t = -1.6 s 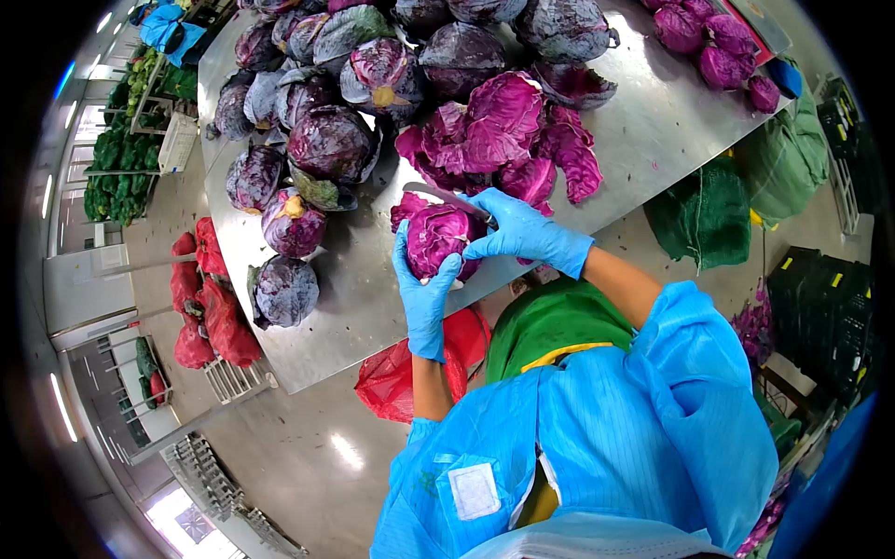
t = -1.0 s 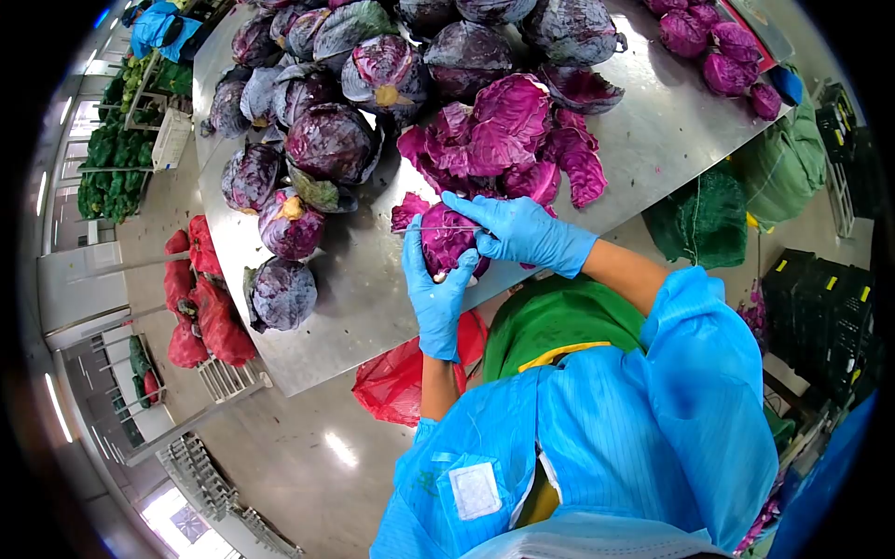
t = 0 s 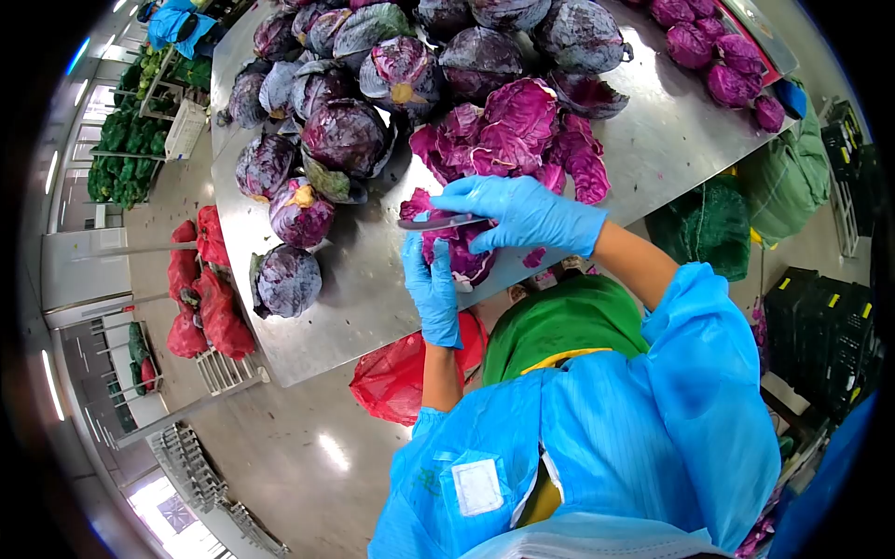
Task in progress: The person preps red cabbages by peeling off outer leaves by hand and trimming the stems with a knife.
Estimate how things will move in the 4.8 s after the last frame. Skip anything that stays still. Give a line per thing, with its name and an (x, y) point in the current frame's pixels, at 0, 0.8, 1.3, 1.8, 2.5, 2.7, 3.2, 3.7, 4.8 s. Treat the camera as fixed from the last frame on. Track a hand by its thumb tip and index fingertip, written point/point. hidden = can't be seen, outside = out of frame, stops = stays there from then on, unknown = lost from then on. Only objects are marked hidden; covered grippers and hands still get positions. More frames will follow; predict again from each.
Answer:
peeled red cabbage head: (459, 246) (446, 255) (467, 234) (477, 242) (461, 235) (470, 236) (462, 244) (443, 251) (426, 269)
small knife: (442, 222) (481, 172) (476, 178) (468, 193) (457, 239) (452, 191) (476, 203) (462, 197) (461, 258)
left hand: (439, 243)/(427, 223) (454, 276)/(410, 233) (487, 258)/(436, 203) (487, 270)/(448, 205) (477, 252)/(432, 209) (484, 259)/(437, 211) (473, 243)/(434, 199) (403, 251)/(425, 231) (451, 290)/(385, 252)
right hand: (471, 242)/(439, 200) (497, 198)/(492, 150) (492, 226)/(472, 191) (481, 190)/(470, 180) (477, 218)/(456, 192) (482, 178)/(483, 168) (476, 234)/(477, 194) (472, 236)/(472, 188) (485, 262)/(480, 253)

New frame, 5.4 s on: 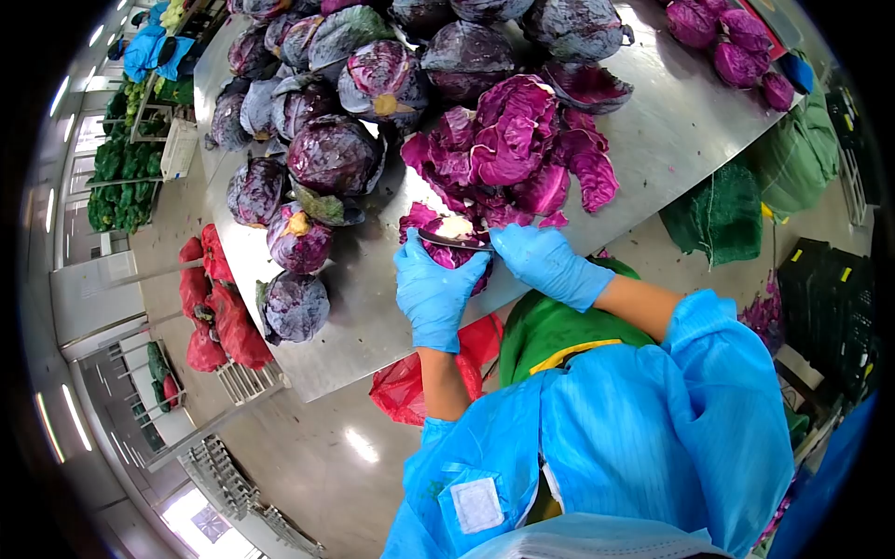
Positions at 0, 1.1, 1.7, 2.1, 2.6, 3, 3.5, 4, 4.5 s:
peeled red cabbage head: (456, 249) (453, 263) (456, 258) (460, 256) (468, 276) (455, 321) (435, 292) (441, 291) (452, 278)
small knife: (459, 243) (460, 238) (452, 238) (447, 237) (468, 217) (435, 232) (438, 270) (458, 242) (477, 257)
cabbage stem slice: (453, 226) (389, 178) stops
cupped purple cabbage leaf: hidden hidden hidden hidden (466, 223) (450, 234) (453, 138) stops
left hand: (486, 252)/(415, 231) (489, 271)/(407, 253) (489, 265)/(410, 245) (489, 261)/(411, 243) (499, 299)/(421, 267) (439, 333)/(430, 302) (459, 302)/(379, 282) (461, 310)/(404, 298) (482, 297)/(394, 255)
right hand: (506, 250)/(501, 240) (492, 253)/(505, 248) (491, 252)/(500, 244) (488, 238)/(492, 230) (470, 238)/(464, 218) (445, 242)/(449, 232) (468, 304)/(431, 247) (479, 229)/(470, 212) (505, 279)/(499, 257)

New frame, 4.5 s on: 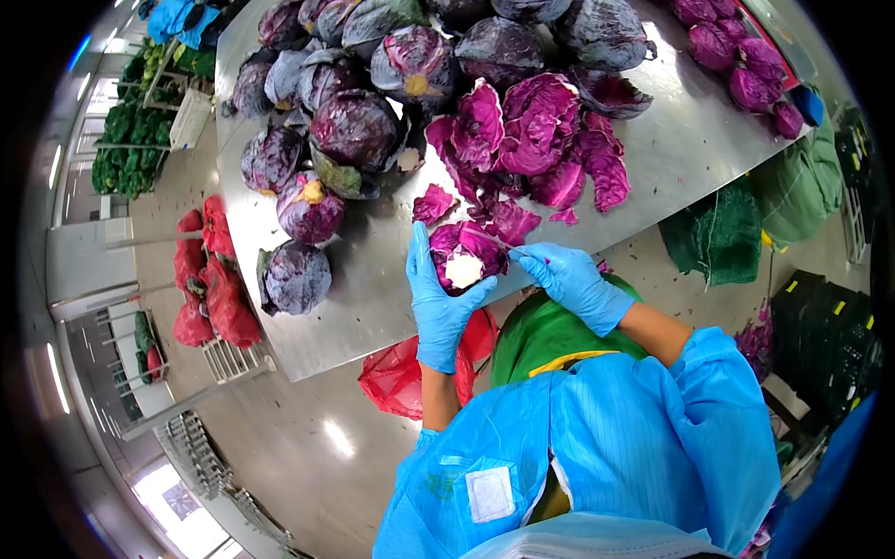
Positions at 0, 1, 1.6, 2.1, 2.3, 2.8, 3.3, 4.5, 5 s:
peeled red cabbage head: (466, 257) (459, 255) (464, 251) (464, 277) (473, 277) (459, 286) (466, 252) (469, 249) (482, 244)
small knife: (492, 239) (459, 248) (455, 204) (448, 300) (476, 255) (466, 129) (546, 250) (465, 232) (494, 197)
ruffled purple cabbage leaf: hidden hidden (454, 227) (461, 265) (471, 240) (481, 142) (471, 128) stops
left hand: (493, 280)/(411, 228) (490, 277)/(414, 234) (498, 279)/(415, 243) (485, 289)/(433, 259) (495, 298)/(432, 255) (482, 310)/(409, 267) (486, 274)/(426, 235) (495, 265)/(438, 225) (506, 264)/(438, 220)
right hand: (518, 263)/(514, 243) (495, 263)/(502, 254) (479, 224)/(493, 224) (478, 269)/(454, 246) (484, 244)/(480, 218) (493, 149)/(511, 124) (556, 281)/(544, 276) (507, 253)/(510, 248) (509, 222)/(520, 225)

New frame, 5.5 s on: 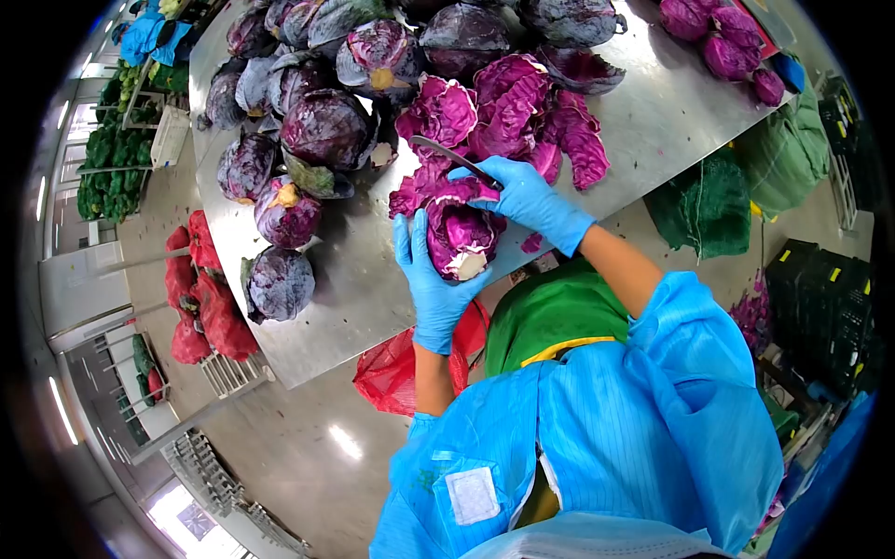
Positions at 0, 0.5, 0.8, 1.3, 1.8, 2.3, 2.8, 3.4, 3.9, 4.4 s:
peeled red cabbage head: (460, 240) (466, 253) (468, 249) (462, 231) (468, 239) (461, 232) (459, 226) (463, 228) (465, 219) (468, 221)
small knife: (456, 159) (469, 103) (530, 30) (432, 232) (459, 75) (449, 210) (431, 218) (410, 228) (437, 153) (473, 180)
oblong magenta cabbage leaf: (468, 196) (470, 165) (529, 72) (543, 40) stops
left hand: (484, 263)/(420, 214) (492, 284)/(425, 212) (495, 283)/(428, 209) (486, 257)/(428, 192) (492, 270)/(432, 204) (484, 260)/(430, 183) (489, 256)/(406, 194) (492, 247)/(415, 180) (492, 245)/(416, 178) (495, 248)/(410, 188)
right hand: (466, 206)/(456, 171) (476, 158)/(482, 155) (512, 75)/(534, 28) (471, 228)/(431, 194) (472, 118)/(469, 87) (477, 229)/(444, 197) (485, 173)/(462, 157) (456, 230)/(449, 219) (455, 187)/(461, 178) (494, 237)/(473, 176)

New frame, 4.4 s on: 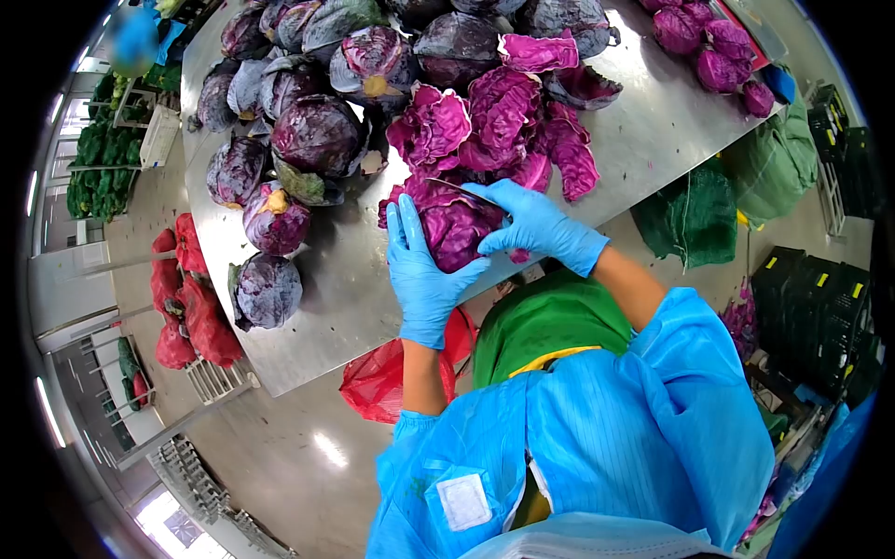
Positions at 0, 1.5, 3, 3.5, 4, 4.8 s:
peeled red cabbage head: (459, 231) (432, 271) (462, 235) (467, 231) (468, 214) (462, 222)
small knife: (464, 190) hidden (467, 196) (464, 205) (456, 214) (496, 117)
left hand: (485, 258)/(402, 197) (391, 295)/(417, 241) (472, 232)/(416, 239) (497, 237)/(421, 229) (499, 228)/(418, 199) (488, 234)/(417, 209)
right hand: (484, 247)/(464, 186) (512, 90)/(512, 57) (494, 226)/(481, 189) (489, 253)/(471, 180) (486, 229)/(474, 182) (517, 156)/(509, 127)

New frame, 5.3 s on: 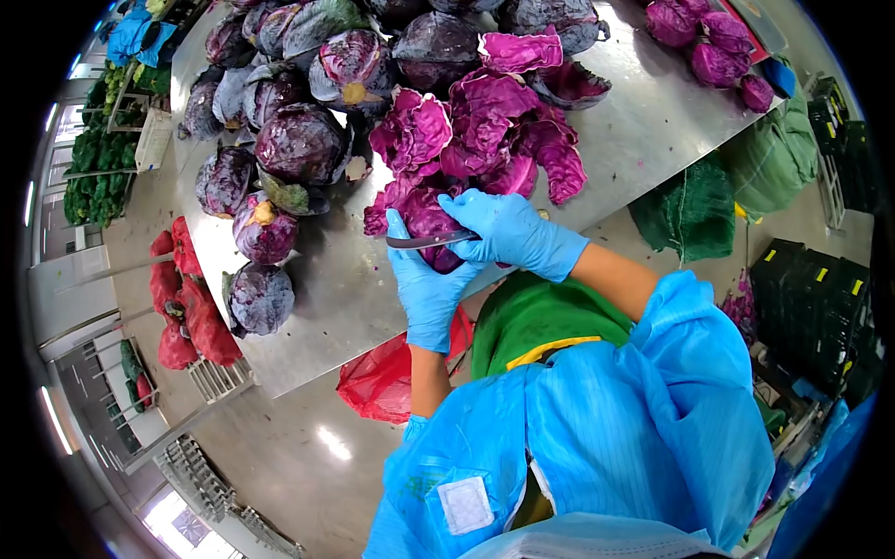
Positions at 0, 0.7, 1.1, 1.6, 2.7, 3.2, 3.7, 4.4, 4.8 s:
peeled red cabbage head: (439, 235) (457, 238) (450, 238) (410, 251) (426, 244) (428, 249) (430, 255) (431, 266) (423, 267)
small knife: (431, 240) (425, 199) (465, 179) (513, 157) (437, 253) (433, 245) (429, 236) (449, 219) (470, 222)
wide torn purple cabbage leaf: hidden hidden (454, 193) (492, 209) (541, 173) stops
left hand: (480, 256)/(391, 214) (486, 252)/(408, 211) (479, 257)/(400, 217) (401, 258)/(371, 246) (427, 244)/(391, 238) (429, 257)/(388, 247) (449, 264)/(394, 247) (427, 267)/(395, 260) (445, 272)/(382, 246)
right hand: (454, 245)/(443, 196) (455, 239)/(441, 198) (465, 193)/(461, 176) (532, 189)/(520, 181) (460, 251)/(440, 201) (517, 159)/(504, 117) (452, 247)/(433, 219) (454, 260)/(452, 227) (484, 250)/(466, 203)

